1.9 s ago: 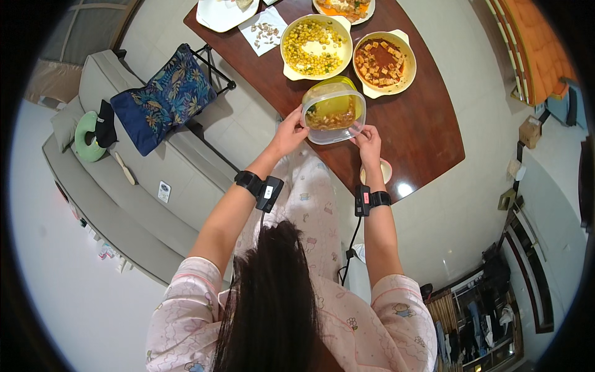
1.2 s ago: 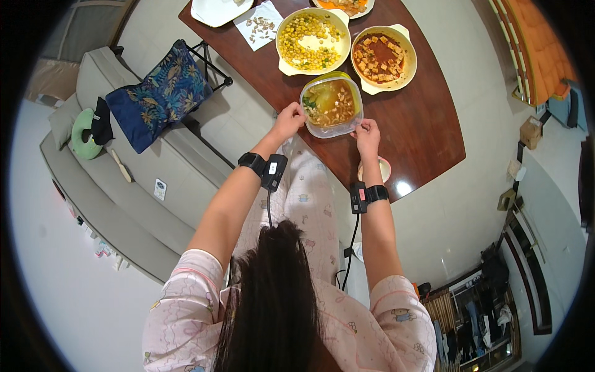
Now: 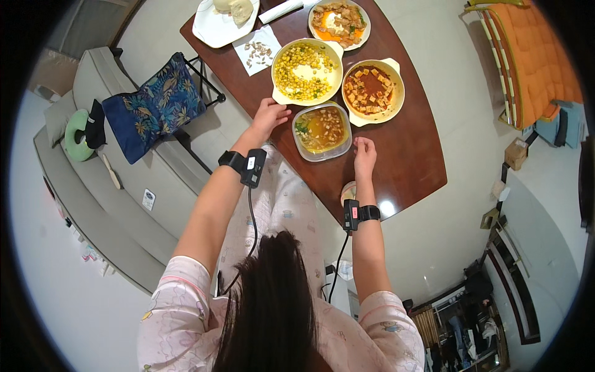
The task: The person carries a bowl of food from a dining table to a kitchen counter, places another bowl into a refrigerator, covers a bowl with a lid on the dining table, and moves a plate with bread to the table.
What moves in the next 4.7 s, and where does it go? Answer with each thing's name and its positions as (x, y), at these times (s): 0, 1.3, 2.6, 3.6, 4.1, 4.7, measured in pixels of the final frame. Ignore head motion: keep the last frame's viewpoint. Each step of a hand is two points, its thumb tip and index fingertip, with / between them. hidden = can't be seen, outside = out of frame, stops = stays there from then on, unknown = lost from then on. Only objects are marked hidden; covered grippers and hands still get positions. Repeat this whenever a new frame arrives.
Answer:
yellow two-handled bowl of corn: (307, 72) (307, 73) (301, 124) (302, 259) (349, 306) (364, 321)
left hand: (284, 106)/(280, 103) (278, 89)/(279, 83) (262, 141)/(268, 123) (260, 302)/(269, 294) (345, 334)/(351, 326) (371, 348)/(372, 339)
right hand: (361, 138)/(358, 138) (338, 49)/(338, 46) (352, 111)/(347, 101) (351, 296)/(353, 291) (361, 333)/(364, 328) (366, 342)/(367, 339)

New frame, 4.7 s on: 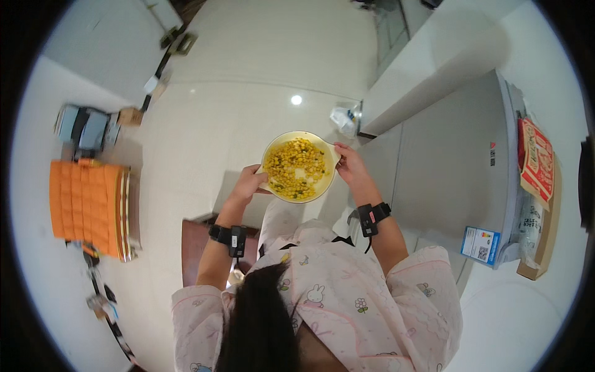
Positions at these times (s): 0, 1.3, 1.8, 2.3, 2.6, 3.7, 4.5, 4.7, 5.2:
yellow two-handled bowl of corn: (298, 166) (463, 23) (490, 39) (499, 50) (501, 53) stops
kitchen drawer with wire dish rack: hidden (454, 61) (454, 61) hidden hidden hidden (485, 37) (482, 36) (475, 32)
left hand: (270, 174)/(275, 169) outside/(466, 2) (493, 19)/(492, 21) (505, 35)/(505, 36) (510, 40)/(509, 41) (500, 35)/(499, 36) (490, 30)/(491, 31) (487, 30)/(487, 30) (479, 26)/(478, 26)
right hand: (339, 145)/(336, 143) (484, 30)/(483, 30) (503, 45)/(502, 45) (509, 54)/(509, 54) (510, 55)/(510, 56) (494, 47)/(494, 47) (491, 41)/(489, 38) (487, 39)/(486, 35) (483, 33)/(481, 31)

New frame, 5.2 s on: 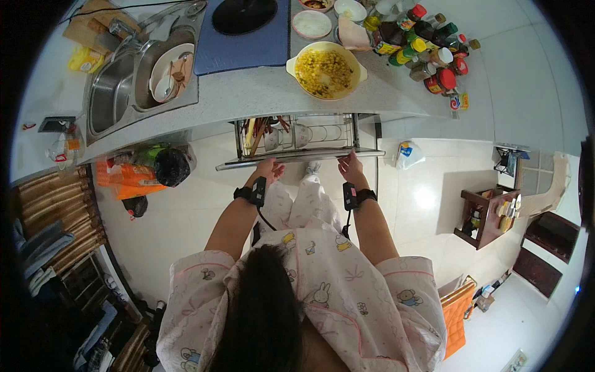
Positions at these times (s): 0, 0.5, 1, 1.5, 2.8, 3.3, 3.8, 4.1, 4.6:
yellow two-handled bowl of corn: (326, 71) (326, 71) (326, 71) (326, 71) (326, 71) (326, 71) (332, 76) (363, 79) (379, 77)
kitchen drawer with wire dish rack: (298, 154) (308, 145) stops
small pink-rimmed white bowl: (301, 135) (301, 135) (305, 124) (315, 127) (303, 121) (286, 103) (272, 99) (289, 86) (317, 70)
left hand: (271, 160)/(275, 162) (285, 131)/(287, 131) (293, 130)/(299, 128) (313, 113)/(316, 112) (288, 130)/(292, 107) (271, 116)/(273, 98) (263, 114)/(266, 97) (277, 95)/(278, 82) (306, 76)/(307, 65)
right hand: (352, 150)/(346, 155) (329, 124)/(328, 126) (311, 116)/(307, 116) (309, 118)/(310, 117) (339, 116)/(330, 112) (359, 79)/(350, 79) (365, 84)/(354, 81) (391, 94)/(378, 90) (404, 97)/(392, 93)

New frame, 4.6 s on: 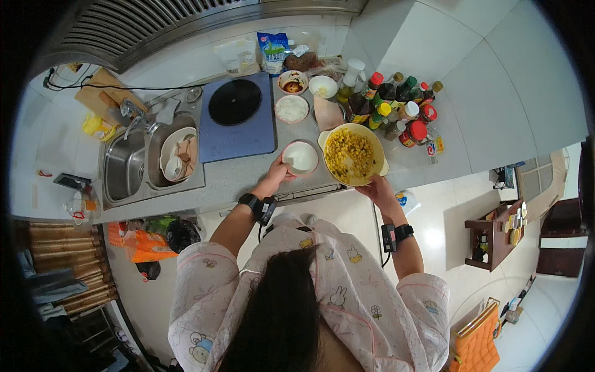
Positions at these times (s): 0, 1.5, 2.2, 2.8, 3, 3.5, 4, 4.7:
yellow two-handled bowl of corn: (353, 154) (381, 185) (470, 250) (510, 235) (517, 232) (530, 218) (532, 207) (518, 200)
left hand: (290, 167)/(290, 155) (379, 151)/(386, 165) (486, 245)/(481, 247) (525, 226)/(521, 228) (531, 224)/(527, 225) (542, 213)/(538, 213) (541, 201)/(538, 202) (530, 196)/(527, 197)
right hand: (371, 174)/(361, 172) (406, 208)/(405, 196) (482, 274)/(481, 264) (518, 251)/(516, 246) (525, 246)/(523, 242) (540, 230)/(537, 227) (544, 216)/(541, 215) (522, 218)/(520, 219)

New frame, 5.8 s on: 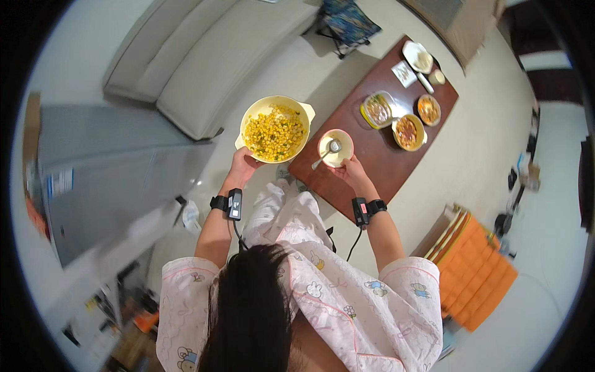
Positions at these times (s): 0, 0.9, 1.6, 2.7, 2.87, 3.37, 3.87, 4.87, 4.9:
yellow two-handled bowl of corn: (275, 129) (192, 320) (155, 332) (121, 322) (116, 319) (110, 315) (104, 313) (103, 308) (103, 308)
small pink-rimmed cream bowl: (336, 148) (197, 273) (143, 302) (113, 292) (111, 294) stops
metal spoon: (326, 153) (200, 283) (146, 308) (115, 298) (112, 299) (109, 298) stops
left hand: (250, 150)/(261, 140) (202, 332)/(198, 322) (164, 341)/(161, 334) (126, 329)/(125, 323) (121, 327)/(119, 321) (113, 321)/(112, 316) (106, 318)/(105, 314) (106, 314)/(103, 308) (106, 314)/(103, 308)
right hand: (341, 161)/(340, 149) (201, 295)/(195, 287) (142, 313)/(142, 309) (115, 300)/(114, 296) (112, 300)/(111, 296) (107, 306)/(107, 301) (97, 312)/(98, 311) (111, 302)/(112, 302) (110, 303)/(110, 302)

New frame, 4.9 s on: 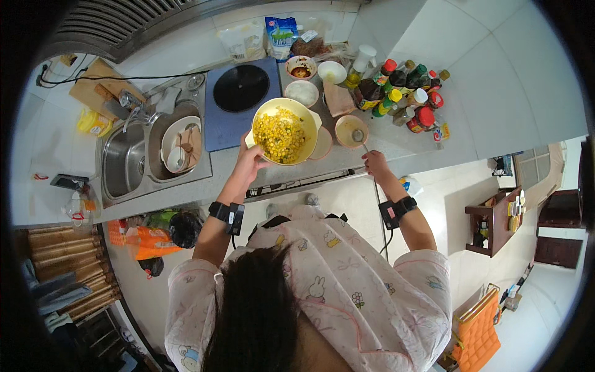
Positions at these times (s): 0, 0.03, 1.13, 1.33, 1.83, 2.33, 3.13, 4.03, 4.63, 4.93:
yellow two-handled bowl of corn: (284, 131) (285, 130) (292, 118) (294, 115) (299, 121) (301, 118) (303, 119) (305, 117) stops
metal spoon: (363, 144) (368, 138) (325, 125) (324, 120) (325, 116) (325, 133) (326, 131) (323, 144) (318, 120) (324, 112)
left hand: (262, 148)/(259, 130) (263, 147)/(258, 129) (268, 137)/(265, 110) (272, 139)/(267, 108) (279, 141)/(271, 110) (282, 133)/(275, 107) (281, 130)/(275, 106) (284, 130)/(278, 101) stops
right hand: (368, 153)/(365, 155) (370, 151)/(367, 152) (341, 134)/(336, 128) (341, 133)/(337, 128) (338, 130)/(337, 128) (340, 142)/(335, 142) (342, 147)/(340, 144) (337, 153)/(336, 149) (337, 141)/(332, 133) (340, 131)/(337, 124)

